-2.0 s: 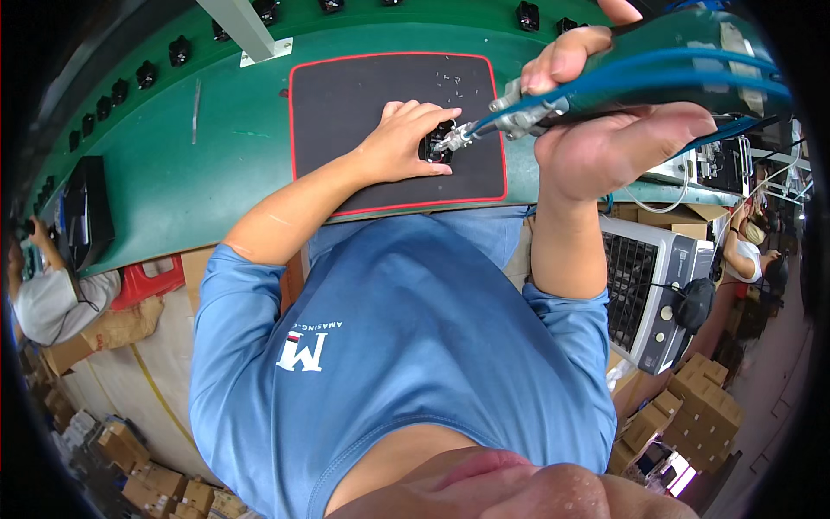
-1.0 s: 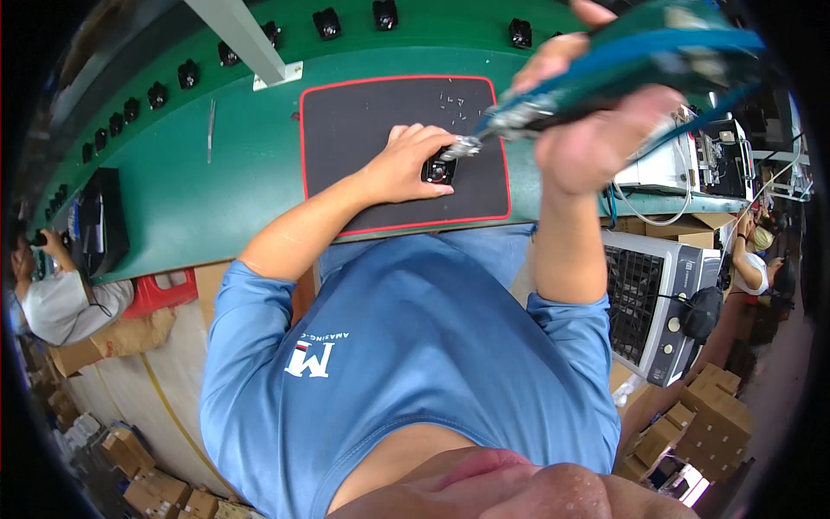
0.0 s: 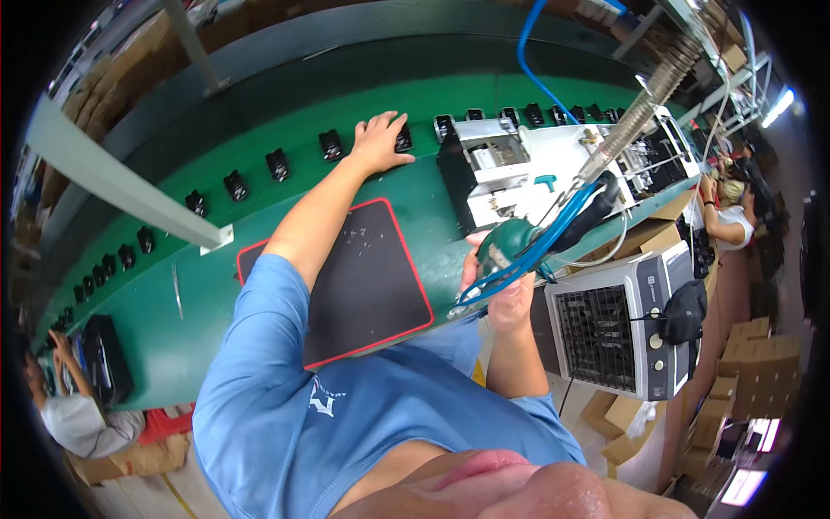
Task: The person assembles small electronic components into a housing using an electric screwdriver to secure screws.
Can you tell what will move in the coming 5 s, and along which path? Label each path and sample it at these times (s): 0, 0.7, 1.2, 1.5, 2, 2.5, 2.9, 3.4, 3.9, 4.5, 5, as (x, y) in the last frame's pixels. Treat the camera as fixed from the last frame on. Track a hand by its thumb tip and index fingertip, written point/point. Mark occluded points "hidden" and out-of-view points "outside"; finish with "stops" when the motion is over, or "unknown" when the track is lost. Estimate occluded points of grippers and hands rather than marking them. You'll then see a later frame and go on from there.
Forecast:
green electric screwdriver with blue hoses: (508, 249) (449, 235) (358, 192) (378, 226) (383, 227) (381, 228) (381, 223) (344, 217) (336, 213) (334, 213) (368, 221)
small black plastic housing: (402, 136) (347, 275) (339, 294) (333, 301) (334, 297) (336, 295) (337, 295) (340, 298) (331, 291) (327, 285) (347, 286)
left hand: (408, 159)/(402, 115) (351, 299)/(348, 250) (358, 301)/(344, 265) (373, 304)/(361, 254) (375, 305)/(362, 255) (374, 304)/(361, 255) (374, 304)/(363, 256) (359, 303)/(348, 254) (347, 294)/(341, 265) (345, 292)/(341, 262) (364, 306)/(343, 250)
right hand: (517, 289)/(474, 232) (449, 272)/(420, 232) (359, 250)/(325, 198) (404, 261)/(348, 194) (405, 262)/(346, 206) (404, 265)/(346, 209) (402, 260)/(346, 207) (353, 268)/(325, 208) (349, 270)/(321, 209) (345, 269)/(322, 230) (373, 272)/(339, 215)

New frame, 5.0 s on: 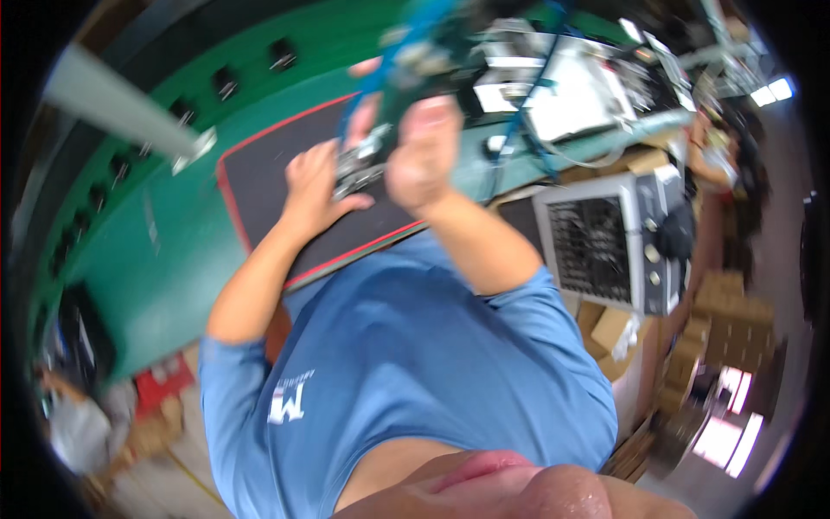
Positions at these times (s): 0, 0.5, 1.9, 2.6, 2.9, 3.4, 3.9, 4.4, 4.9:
green electric screwdriver with blue hoses: (418, 71) (433, 74) (408, 69) (490, 18) (524, 82) (527, 137) (529, 137) (529, 135) (465, 63)
small black plastic housing: (350, 179) (351, 176) (355, 184) (351, 178) (327, 92) (318, 68) (310, 47) stops
small black plastic housing: (412, 32) (412, 32) (412, 32) (412, 32) (412, 32) (412, 32) (398, 35) (375, 78) (344, 191)
left hand: (363, 206)/(341, 143) (373, 200)/(356, 141) (378, 205)/(361, 151) (369, 202)/(357, 147) (342, 117)/(330, 67) (351, 64)/(358, 22) (384, 67)/(384, 31) (397, 110)/(387, 58) (383, 205)/(375, 154)
right hand: (433, 117)/(369, 76) (472, 115)/(375, 65) (441, 105)/(352, 65) (571, 59)/outside (548, 120)/(466, 73) (544, 167)/(483, 122) (544, 167)/(486, 124) (544, 164)/(484, 124) (514, 92)/(413, 45)

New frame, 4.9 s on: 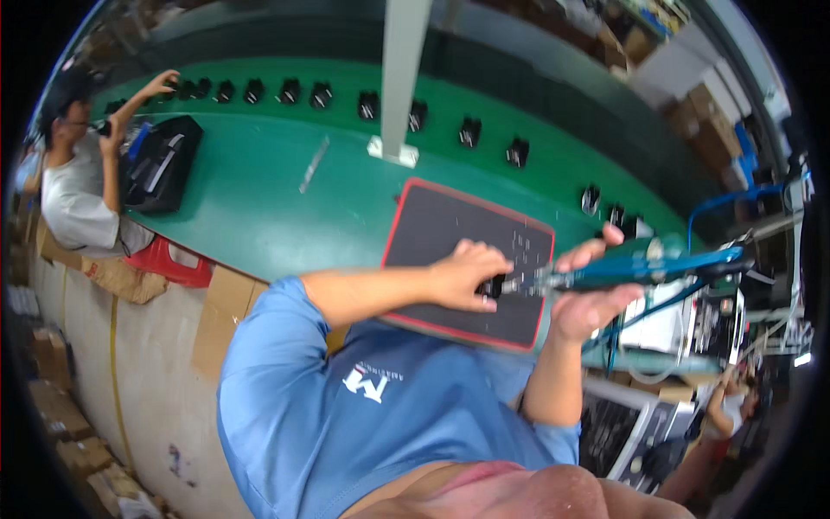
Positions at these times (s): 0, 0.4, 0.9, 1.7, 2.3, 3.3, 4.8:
green electric screwdriver with blue hoses: (629, 263) (624, 264) (621, 271) (624, 275) (620, 258) (602, 259) (636, 346)
small black plastic housing: (492, 284) (488, 277) (488, 279) (489, 277) (487, 286) (485, 286) (515, 149)
small black plastic housing: (590, 199) (590, 199) (590, 199) (590, 199) (590, 199) (590, 199) (558, 171)
left hand: (488, 307)/(510, 268) (481, 307)/(506, 261) (482, 306)/(507, 262) (486, 305)/(506, 259) (482, 311)/(505, 265) (482, 312)/(504, 266) (551, 190)/(565, 157)
right hand: (645, 301)/(605, 224) (637, 310)/(593, 222) (634, 315)/(590, 226) (631, 319)/(583, 234) (624, 302)/(586, 212) (605, 306)/(562, 226) (623, 373)/(611, 319)

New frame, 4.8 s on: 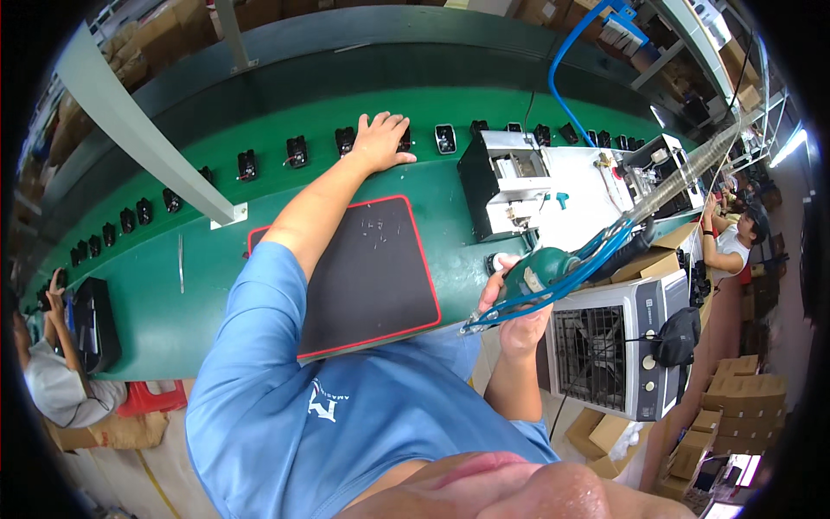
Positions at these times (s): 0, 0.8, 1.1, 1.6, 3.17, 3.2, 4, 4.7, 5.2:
green electric screwdriver with blue hoses: (542, 276) (455, 173) (428, 207) (435, 213) (433, 193) (427, 194) (411, 209) (521, 202) (510, 219)
small black plastic housing: (403, 136) (355, 285) (348, 285) (353, 285) (361, 285) (362, 285) (364, 289) (333, 237) (359, 141)
left hand: (409, 158)/(407, 118) (388, 307)/(377, 253) (390, 307)/(379, 255) (391, 307)/(381, 257) (392, 308)/(380, 258) (393, 308)/(380, 258) (390, 312)/(378, 261) (316, 199)/(356, 234) (370, 159)/(361, 123)
right hand: (534, 317)/(501, 260) (474, 225)/(404, 151) (451, 262)/(381, 188) (453, 268)/(388, 193) (480, 239)/(385, 183) (445, 243)/(381, 202) (431, 262)/(371, 203) (558, 251)/(473, 159) (544, 262)/(460, 194)

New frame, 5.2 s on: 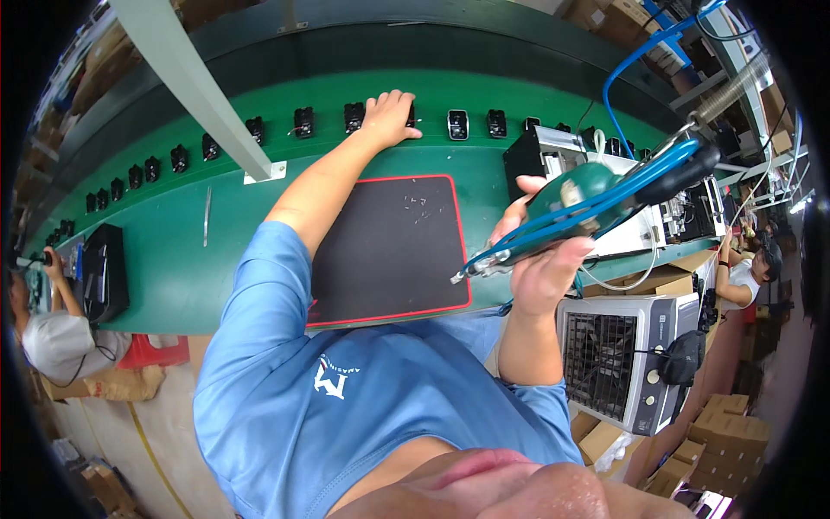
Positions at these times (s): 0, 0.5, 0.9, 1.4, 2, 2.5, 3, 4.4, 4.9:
green electric screwdriver with blue hoses: (571, 210) (578, 225) (575, 222) (546, 226) (527, 181) (492, 193) (495, 192) (492, 190) (479, 183)
small black plastic housing: (409, 114) (382, 119) stops
small black plastic housing: (458, 125) (458, 124) (457, 120) (405, 191) (386, 247) (389, 251) (393, 250) (397, 249) (397, 257)
left hand: (417, 134)/(412, 96) (460, 150)/(455, 109) (457, 146)/(458, 106) (413, 219)/(412, 147) (407, 275)/(409, 228) (411, 279)/(414, 230) stops
right hand: (600, 254)/(522, 179) (597, 269)/(537, 200) (594, 262)/(543, 200) (561, 262)/(514, 201) (574, 240)/(474, 150) (533, 244)/(446, 169) (525, 243)/(446, 173) (535, 242)/(454, 165) (528, 231)/(436, 155)

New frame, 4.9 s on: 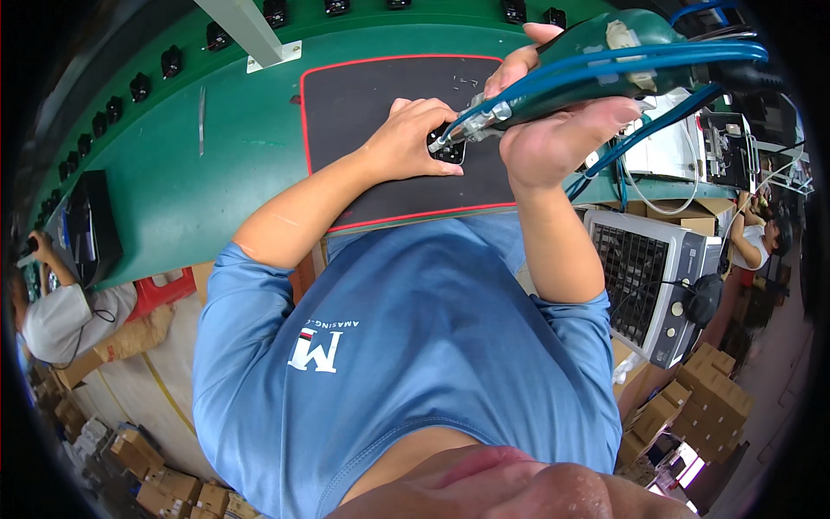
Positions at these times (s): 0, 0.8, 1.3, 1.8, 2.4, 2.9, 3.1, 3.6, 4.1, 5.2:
green electric screwdriver with blue hoses: (590, 69) (674, 67) (656, 149) (653, 163) (640, 147) (638, 78) (620, 90) (607, 94) (639, 71) (572, 71)
small black plastic housing: (447, 145) (444, 137) (450, 1) outside stops
small black plastic housing: (514, 10) (514, 10) (514, 10) (506, 7) (456, 104) (451, 136) (452, 143) stops
left hand: (457, 174)/(462, 121) (450, 172)/(461, 108) (451, 21)/outside (493, 34)/outside (438, 141)/(452, 88) (457, 170)/(465, 116) (459, 174)/(469, 122) (462, 173)/(471, 121) (461, 174)/(467, 122) (461, 172)/(463, 125)
right hand: (650, 135)/(526, 29) (739, 164)/outside (671, 188)/(616, 114) (668, 201)/(620, 131) (652, 182)/(601, 117) (682, 143)/(566, 25) (663, 152)/(552, 41) (642, 153)/(538, 61) (701, 160)/(576, 14) (612, 130)/(503, 43)

